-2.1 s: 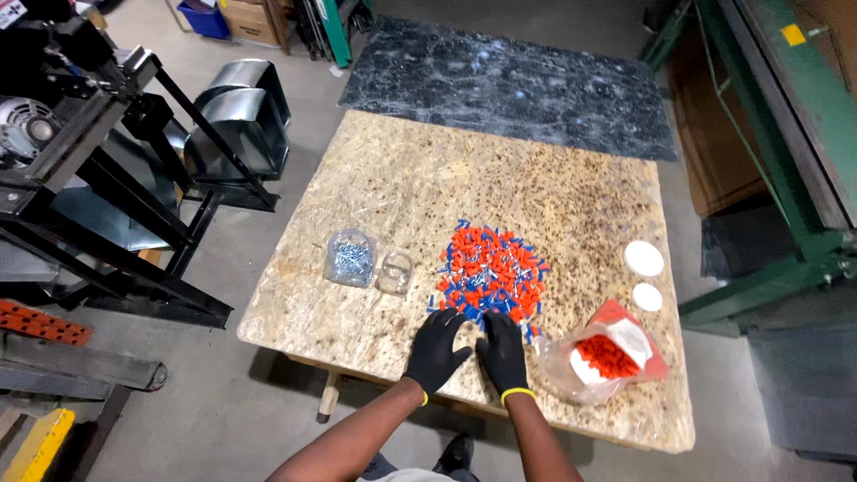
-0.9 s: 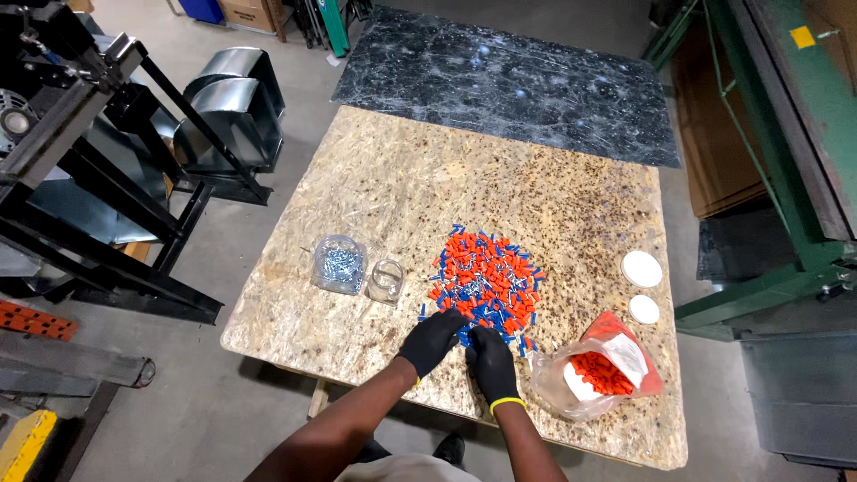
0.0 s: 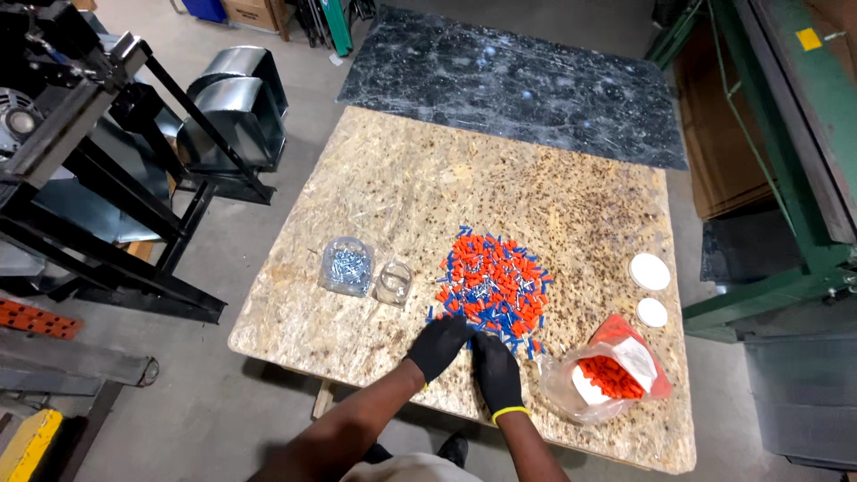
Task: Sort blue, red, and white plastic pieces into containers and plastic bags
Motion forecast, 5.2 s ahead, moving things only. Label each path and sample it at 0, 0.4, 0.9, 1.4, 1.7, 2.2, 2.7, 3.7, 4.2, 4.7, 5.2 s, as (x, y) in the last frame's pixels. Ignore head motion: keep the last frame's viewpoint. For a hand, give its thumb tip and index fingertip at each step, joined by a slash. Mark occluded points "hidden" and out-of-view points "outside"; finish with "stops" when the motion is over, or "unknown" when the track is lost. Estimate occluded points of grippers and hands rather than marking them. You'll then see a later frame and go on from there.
small bunch of blue plastic anchors: hidden hidden hidden hidden hidden (488, 334) (454, 299) (438, 283) (406, 269) (396, 280) (396, 280)
few blue plastic anchors: hidden hidden hidden hidden (456, 318) (438, 329) (424, 293) (396, 272) (385, 269) hidden hidden
left hand: (469, 332)/(468, 323) (463, 336)/(476, 316) (460, 325)/(470, 316) (464, 335)/(471, 321) (450, 328)/(460, 322) (446, 311)/(442, 309) (432, 296)/(429, 291) (409, 275)/(404, 269) (390, 274)/(398, 266) (383, 269)/(394, 257) (398, 310)/(402, 302)
right hand: (479, 345)/(471, 332) (475, 348)/(467, 339) (478, 351)/(469, 343) (478, 352)/(469, 347) (476, 359)/(471, 357) (480, 340)/(480, 332) (463, 318)/(459, 305) (444, 300)/(444, 283) (411, 261)/(413, 259) (409, 268)/(397, 251) (445, 291)/(441, 284)

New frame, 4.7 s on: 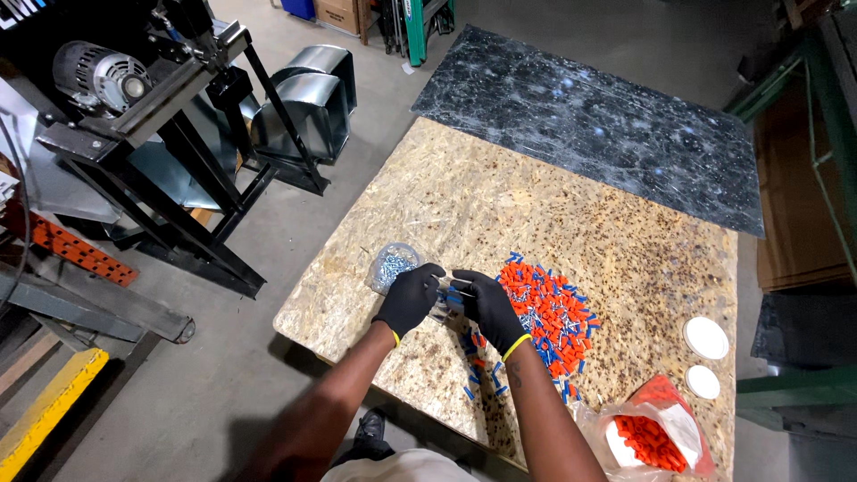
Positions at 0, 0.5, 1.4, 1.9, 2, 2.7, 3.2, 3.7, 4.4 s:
red plastic wire connector: hidden hidden (529, 362) (648, 448) hidden hidden hidden hidden hidden
left hand: (433, 283)/(445, 274) (442, 327)/(447, 320) (477, 350)/(488, 337) (480, 338)/(490, 325) (493, 343)/(503, 335) (568, 369)/(574, 359) (487, 345)/(494, 337) (546, 373)/(554, 366) (553, 366)/(552, 368)
right hand: (460, 288)/(450, 269) (493, 317)/(488, 310) (522, 375)/(529, 362) (655, 460)/(658, 451) (670, 480)/(671, 466) outside/(613, 480) (564, 397)/(570, 377) (562, 389)/(559, 387) (621, 434)/(616, 421)

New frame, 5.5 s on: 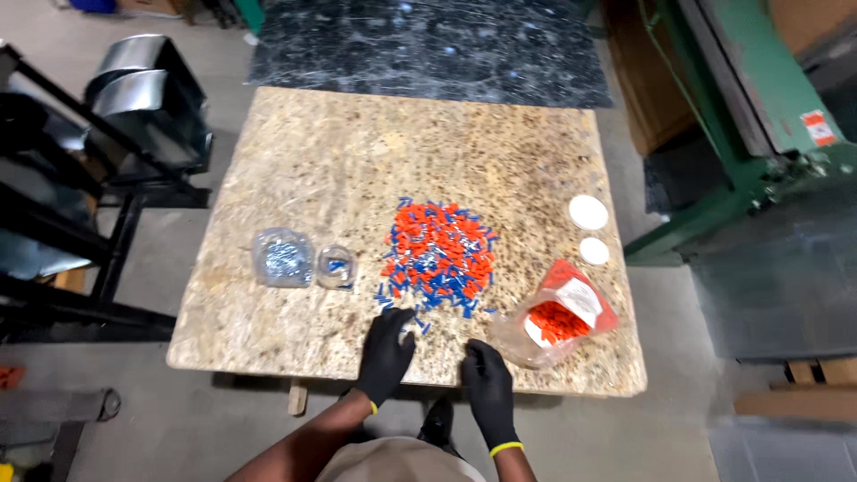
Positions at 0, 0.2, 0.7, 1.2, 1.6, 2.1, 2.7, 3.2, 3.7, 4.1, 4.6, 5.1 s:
handful of blue plastic anchors: (418, 323) (418, 323) (403, 325) (403, 324) (409, 319) (409, 317) (408, 315) (405, 318) (400, 309) (367, 270) (346, 249) (341, 265)
left hand: (412, 332)/(418, 316) (382, 345)/(393, 308) (405, 328)/(398, 292) (406, 331)/(397, 296) (410, 321)/(409, 301) (417, 314)/(413, 289) (407, 314)/(409, 313) (398, 315)/(402, 305) (392, 307)/(397, 296) (365, 267)/(369, 256) (343, 243)/(348, 235) (343, 241)/(351, 233)
right hand: (472, 354)/(471, 345) (435, 348)/(435, 323) (411, 326)/(412, 300) (406, 323)/(414, 295) (407, 327)/(408, 304) (406, 317)/(411, 310) (411, 321)/(408, 315) (416, 320)/(407, 309) (410, 309)/(405, 299) (374, 274)/(365, 263) (355, 251)/(348, 240) (357, 244)/(355, 235)

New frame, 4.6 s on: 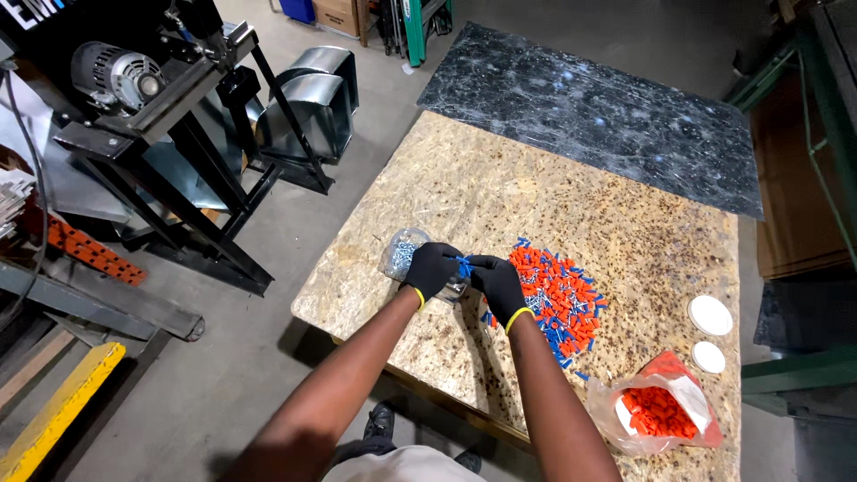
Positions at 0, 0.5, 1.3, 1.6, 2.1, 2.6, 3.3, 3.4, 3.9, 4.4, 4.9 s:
left hand: (460, 262)/(464, 256) (459, 260)/(466, 256) (482, 324)/(495, 309) (495, 324)/(500, 310) (481, 318)/(492, 312) (477, 323)/(493, 309) (463, 273)/(464, 268) (461, 275)/(460, 270) (448, 276)/(461, 270) (462, 338)/(475, 338) (496, 351)/(493, 351)
right hand: (469, 272)/(465, 261) (477, 267)/(476, 258) (497, 354)/(494, 341) (496, 356)/(491, 348) (487, 359)/(484, 350) (498, 348)/(494, 336) (491, 333)/(497, 318) (494, 332)/(497, 322) (494, 355)/(502, 344) (503, 353)/(504, 350) (529, 349)/(529, 340)

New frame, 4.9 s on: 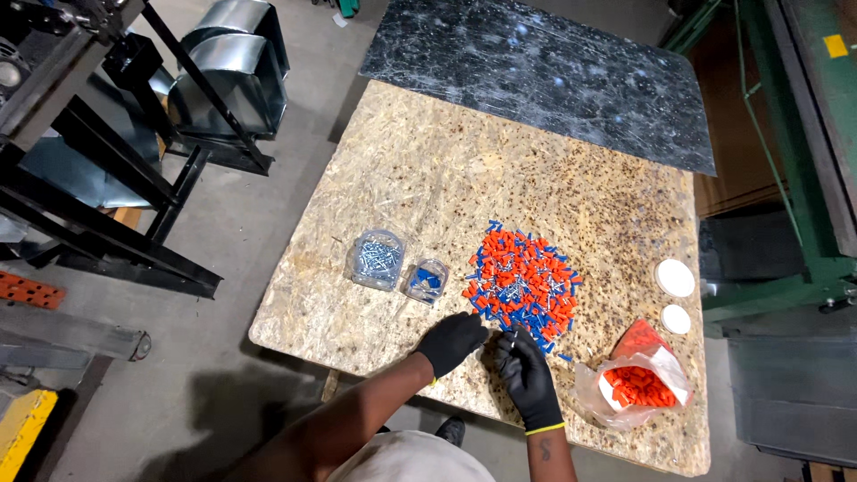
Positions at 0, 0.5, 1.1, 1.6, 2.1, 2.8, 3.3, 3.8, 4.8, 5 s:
left hand: (479, 344)/(476, 344) (398, 277)/(394, 268) (422, 312)/(438, 301) (497, 322)/(497, 294) (496, 337)/(508, 315) (502, 336)/(519, 309) (505, 323)/(518, 299) (495, 343)/(507, 313) (501, 335)/(507, 324) (482, 316)/(496, 311)
right hand: (513, 339)/(511, 330) (451, 276)/(449, 276) (450, 322)/(442, 315) (506, 353)/(499, 342) (508, 345)/(511, 325) (497, 347)/(504, 331) (500, 338)/(510, 326) (503, 346)/(512, 328) (514, 353)/(509, 337) (517, 350)/(510, 337)

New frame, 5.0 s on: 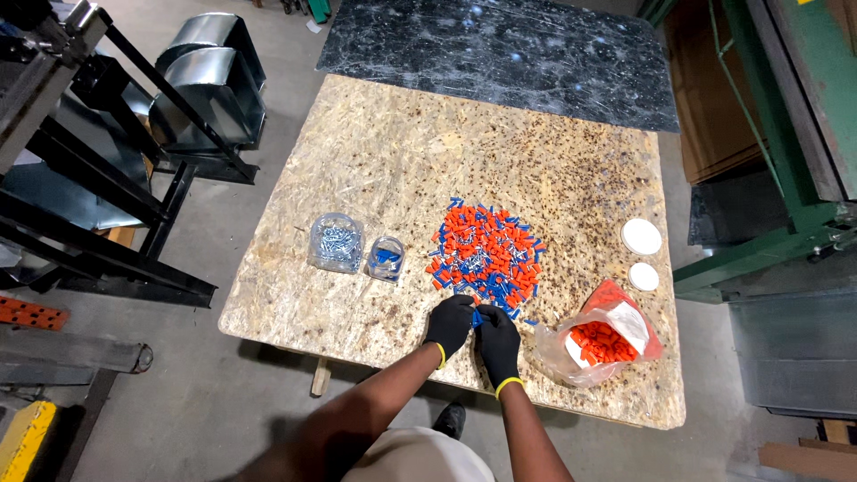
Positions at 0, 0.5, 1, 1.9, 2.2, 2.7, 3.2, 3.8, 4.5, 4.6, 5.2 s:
handful of blue plastic anchors: (477, 317) (490, 325) (503, 324) (502, 353) (500, 357) (495, 351) (463, 309) (418, 242) (382, 256) stops
left hand: (451, 292)/(465, 287) (487, 312)/(489, 301) (471, 301)/(479, 291) (478, 326)/(484, 311) (479, 328)/(489, 309) (467, 340)/(480, 317) (431, 308)/(431, 304) (378, 311)/(385, 309) (381, 313)/(389, 310) (388, 316)/(395, 314) (443, 295)/(448, 273)
right hand: (483, 320)/(476, 308) (479, 327)/(492, 306) (517, 319)/(507, 310) (516, 341)/(500, 330) (518, 344)/(497, 333) (509, 337)/(493, 328) (477, 293)/(457, 285) (441, 225)/(410, 224) (426, 229)/(395, 224) (417, 240)/(400, 232) (482, 297)/(488, 285)

